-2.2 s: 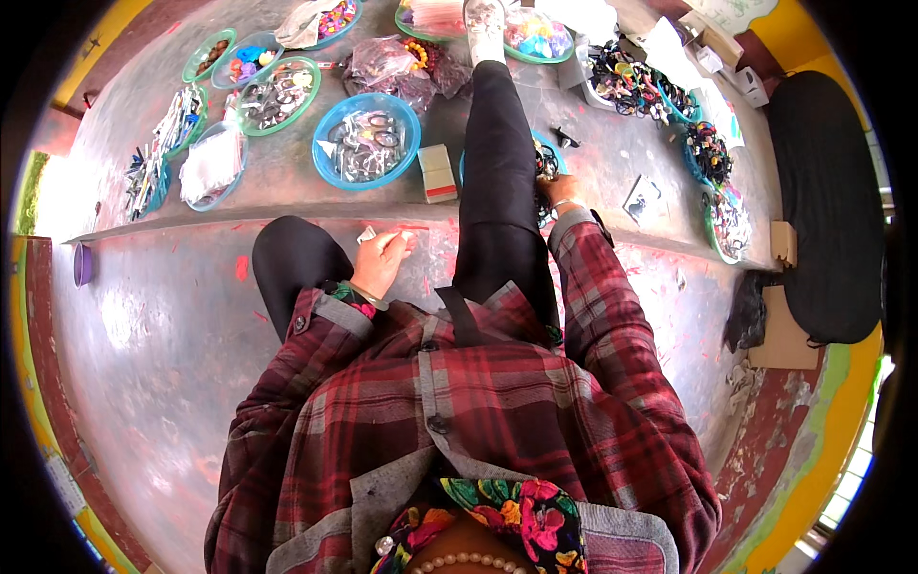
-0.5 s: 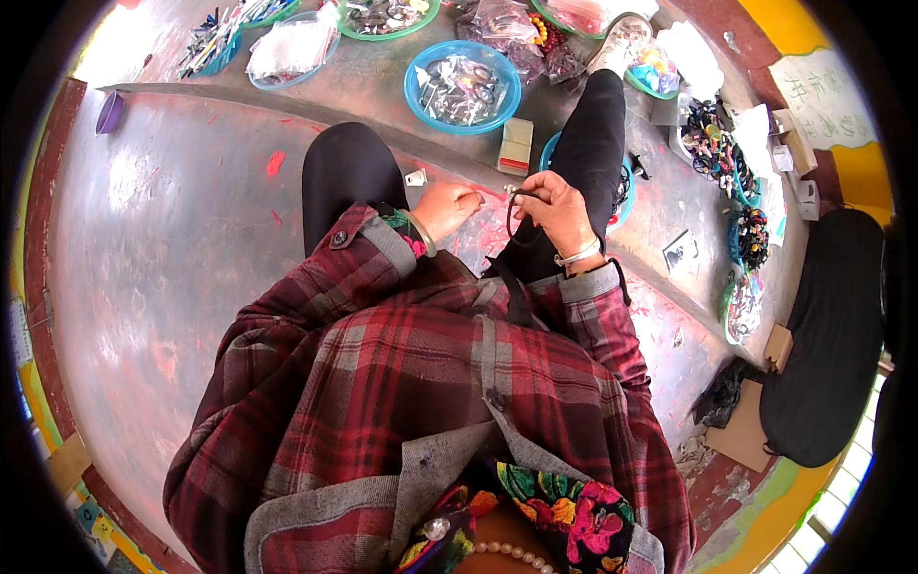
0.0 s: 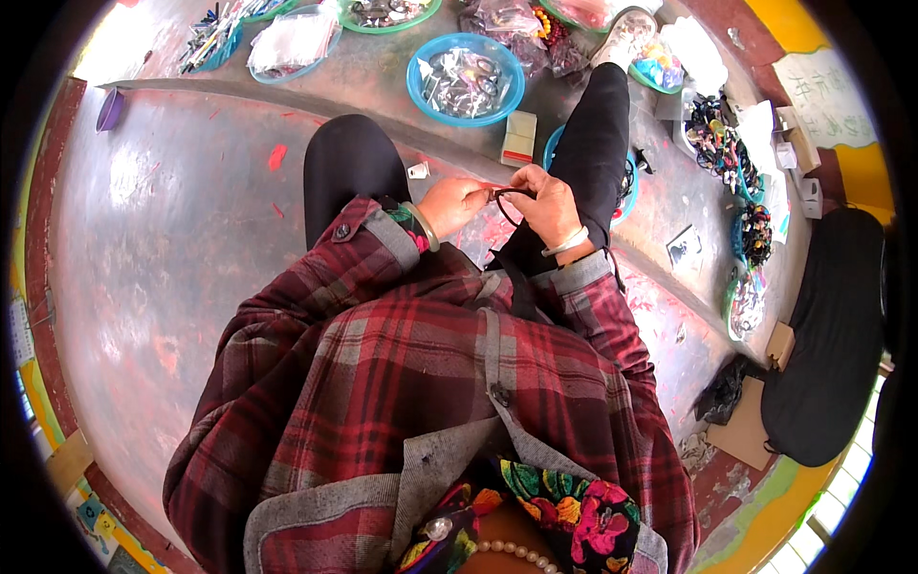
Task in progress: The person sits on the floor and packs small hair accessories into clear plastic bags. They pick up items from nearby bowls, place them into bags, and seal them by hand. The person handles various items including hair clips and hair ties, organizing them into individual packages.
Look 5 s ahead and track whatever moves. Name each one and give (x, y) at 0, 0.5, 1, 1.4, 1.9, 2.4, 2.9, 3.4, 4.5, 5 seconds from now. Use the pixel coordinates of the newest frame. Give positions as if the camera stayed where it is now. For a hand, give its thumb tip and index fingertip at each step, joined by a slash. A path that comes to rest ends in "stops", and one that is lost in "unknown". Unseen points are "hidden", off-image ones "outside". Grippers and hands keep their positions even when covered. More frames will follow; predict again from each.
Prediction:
black hair tie with charm: (511, 205) (502, 214) (494, 220) (503, 194) (499, 199) (506, 201) (506, 207) (503, 213) (496, 220) (488, 225)
small clear plastic bag: (491, 192) (484, 214) (484, 218) (489, 203) (487, 205) (491, 210) (493, 212) (493, 215) (498, 210) (488, 221)
left hand: (487, 194)/(491, 190) (489, 199)/(496, 201) (491, 197)/(501, 202) (483, 182)/(497, 189) (481, 183)/(495, 190) (488, 193)/(500, 201) (489, 199)/(500, 205) stops
right hand: (511, 195)/(512, 187) (506, 201)/(499, 190) (504, 202)/(492, 186) (508, 208)/(504, 169) (513, 225)/(508, 180) (514, 210)/(510, 175) (517, 215)/(510, 186) (515, 202)/(510, 191) (523, 221)/(518, 213) (508, 217)/(506, 215)

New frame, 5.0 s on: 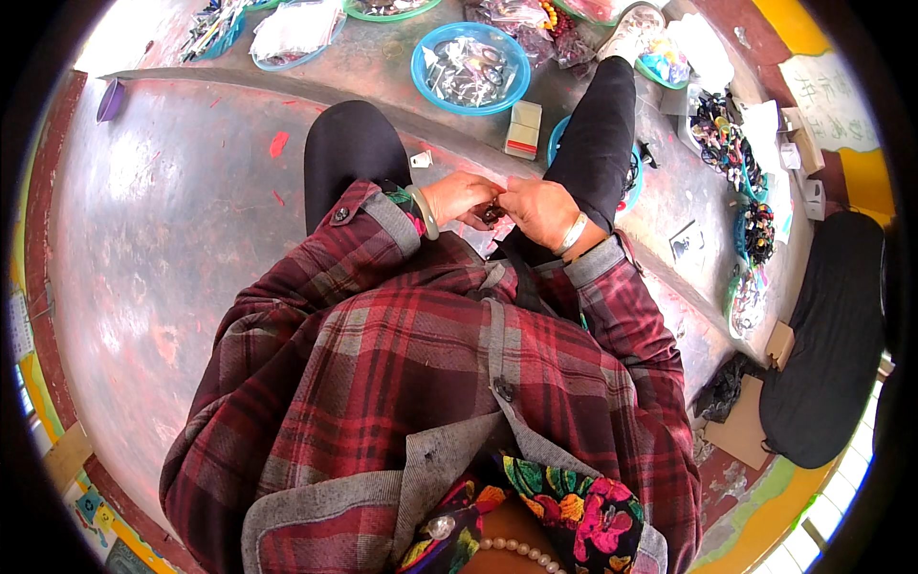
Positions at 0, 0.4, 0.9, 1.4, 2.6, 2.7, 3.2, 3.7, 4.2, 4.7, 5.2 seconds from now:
black hair tie with charm: (492, 214) (500, 198) (500, 201) (501, 203) (496, 205) (494, 207) (491, 204) (488, 203) (488, 198) (490, 191) (491, 189)
small clear plastic bag: (492, 210) (492, 203) (492, 203) (494, 205) (495, 203) (492, 204) (490, 203) (488, 202) (487, 199) (488, 192) (490, 189)
left hand: (497, 192)/(507, 198) (493, 182)/(507, 187) (491, 183)/(504, 190) (492, 188)/(504, 193) (496, 187)/(503, 196) (497, 187)/(504, 195) (496, 182)/(506, 191) (494, 178)/(508, 189) (491, 175)/(505, 184) (488, 167)/(503, 175) (486, 166)/(503, 172)
right hand: (513, 207)/(510, 204) (514, 203)/(503, 177) (525, 199)/(514, 181) (522, 197)/(510, 180) (520, 192)/(511, 185) (516, 191)/(507, 184) (509, 185)/(504, 177) (509, 185)/(505, 180) (504, 192)/(500, 189) (505, 181)/(504, 175) (511, 177)/(511, 171)

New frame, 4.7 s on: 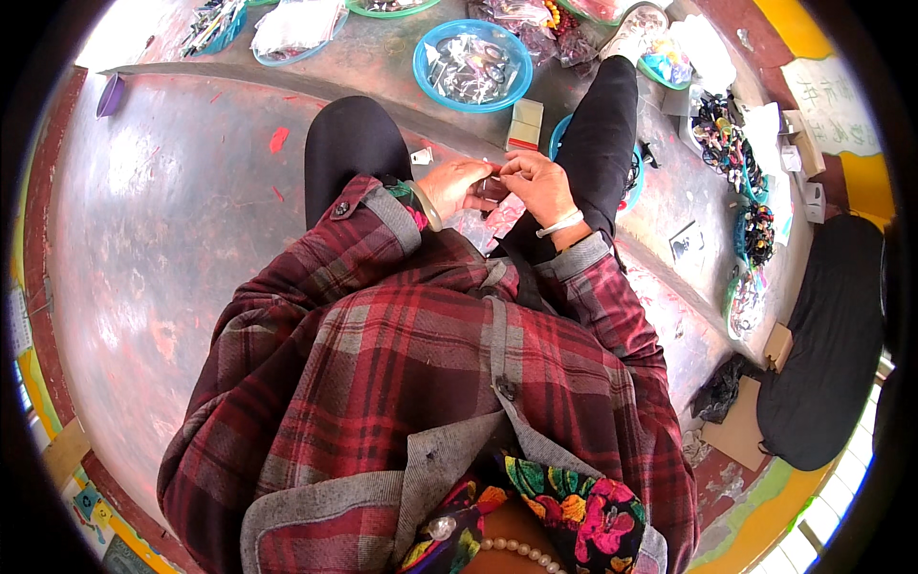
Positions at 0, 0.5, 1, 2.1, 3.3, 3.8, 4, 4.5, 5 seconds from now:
black hair tie with charm: (491, 188) (492, 186) (486, 186) (492, 201) (496, 191) (487, 157) (484, 148) stops
small clear plastic bag: (489, 189) (490, 186) (486, 181) (490, 186) (492, 173) (480, 146) stops
left hand: (489, 164)/(504, 172) (487, 163)/(504, 169) (483, 159)/(501, 163) (492, 168)/(503, 172) (486, 163)/(499, 164) (465, 137)/(476, 137) (460, 127)/(468, 125) (461, 131)/(473, 130) (460, 130)/(473, 132)
right hand: (506, 179)/(505, 172) (512, 174)/(512, 169) (501, 180)/(501, 169) (502, 180)/(496, 171) (511, 174)/(509, 170) (512, 161)/(503, 158) (491, 173)/(482, 168) (496, 179)/(489, 183) (511, 168)/(500, 169)

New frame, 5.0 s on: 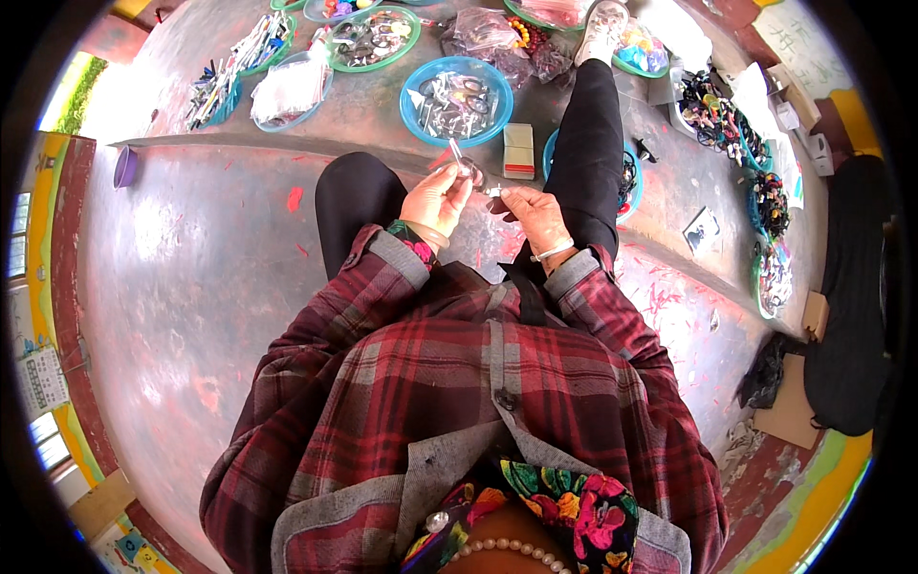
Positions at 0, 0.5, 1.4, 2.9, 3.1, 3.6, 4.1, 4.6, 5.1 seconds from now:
black hair tie with charm: (478, 178) (484, 181) (487, 186) (499, 216) (500, 217) (496, 216) (492, 214) (490, 205) hidden
small clear plastic bag: (473, 174) (478, 175) (482, 180) (496, 208) (500, 205) (496, 209) (493, 207) (494, 194) (497, 205)
left hand: (450, 167)/(463, 167) (450, 167)/(460, 163) (455, 173)/(461, 169) (479, 190)/(494, 192) (478, 189)/(494, 193) (472, 186)/(484, 187) (472, 181)/(488, 184) (484, 184)/(493, 183) (489, 205)/(495, 197)
right hand: (504, 195)/(495, 197) (506, 189)/(504, 193) (506, 195)/(503, 196) (511, 194)/(509, 196) (513, 191)/(512, 194) (509, 193)/(509, 199) (514, 191)/(510, 196) (517, 187)/(516, 180) (503, 201)/(502, 194)

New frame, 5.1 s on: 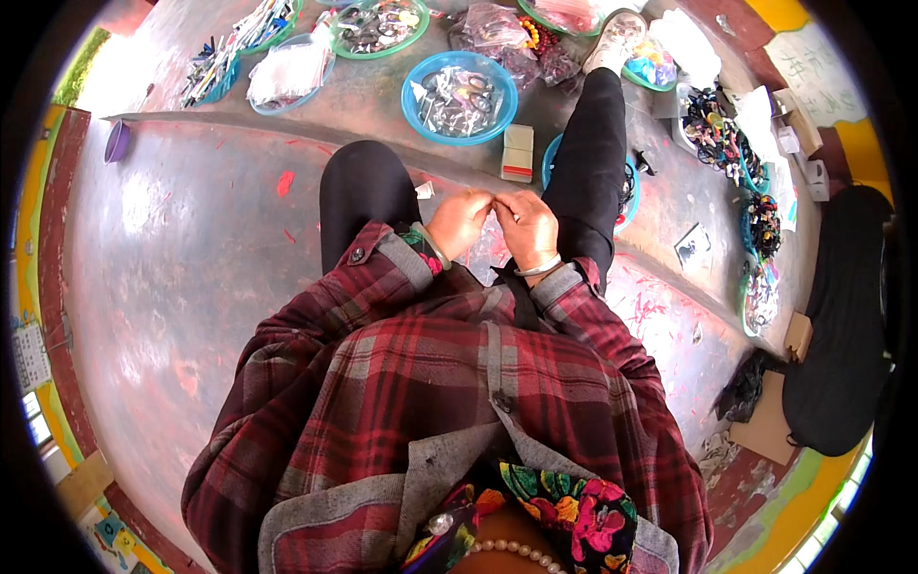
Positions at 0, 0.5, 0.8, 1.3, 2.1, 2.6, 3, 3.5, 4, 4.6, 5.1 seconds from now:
black hair tie with charm: hidden hidden hidden hidden (483, 222) (477, 219) (486, 226) (488, 219) (496, 223) (498, 223) (500, 230)
thin red adhesive backing strip: hidden hidden hidden hidden (512, 202) (654, 232) (636, 329) hidden hidden hidden hidden
left hand: (485, 207)/(492, 200) (484, 214)/(493, 209) (483, 216)/(493, 212) (484, 218)/(494, 211) (480, 195)/(489, 197) (464, 190)/(474, 192) (472, 195)/(482, 197) (469, 187)/(483, 189) (474, 190)/(488, 190) (488, 200)/(495, 197) (485, 199)/(496, 201)
right hand: (500, 205)/(500, 197) (500, 213)/(503, 208) (499, 216)/(501, 211) (499, 215)/(503, 212) (525, 196)/(522, 196) (674, 234)/(671, 235) (635, 322)/(631, 322) (593, 200)/(590, 187) (508, 206)/(507, 203) stops

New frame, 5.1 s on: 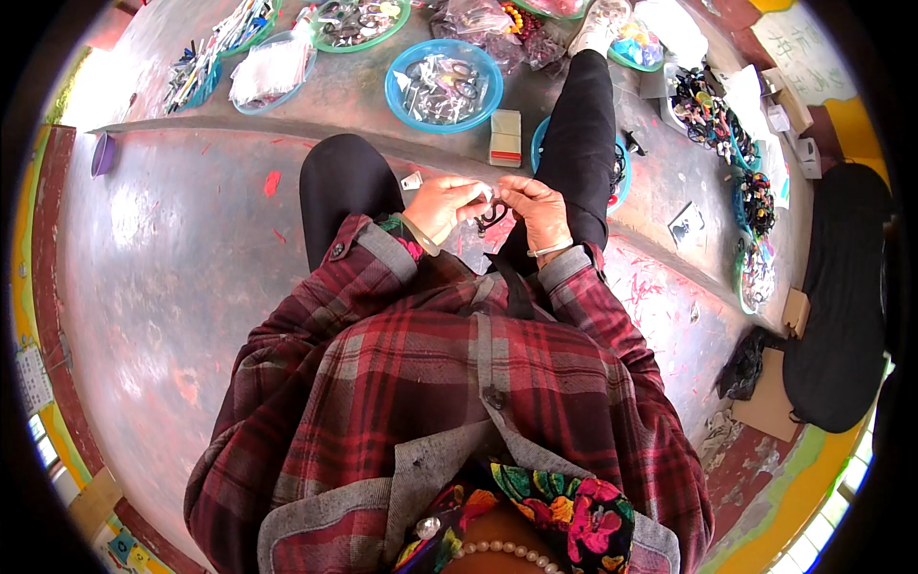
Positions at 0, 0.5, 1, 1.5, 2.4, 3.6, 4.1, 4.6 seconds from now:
black hair tie with charm: (492, 215) (491, 217) (489, 217) (487, 216) (490, 217) (494, 207) (412, 95) hidden
small clear plastic bag: (491, 208) (491, 212) (489, 213) (487, 211) (489, 210) (494, 202) (412, 94) hidden
left hand: (475, 185)/(486, 187) (468, 185)/(487, 186) (473, 181)/(486, 184) (474, 186)/(483, 186) (476, 184)/(487, 188) (482, 184)/(486, 186) (398, 102)/(404, 104) (458, 118)/(478, 122)
right hand: (505, 191)/(503, 184) (509, 195)/(505, 191) (507, 201)/(499, 197) (509, 200)/(499, 195) (504, 196)/(501, 198) (517, 182)/(509, 187) (528, 171)/(514, 176) (496, 194)/(488, 201)

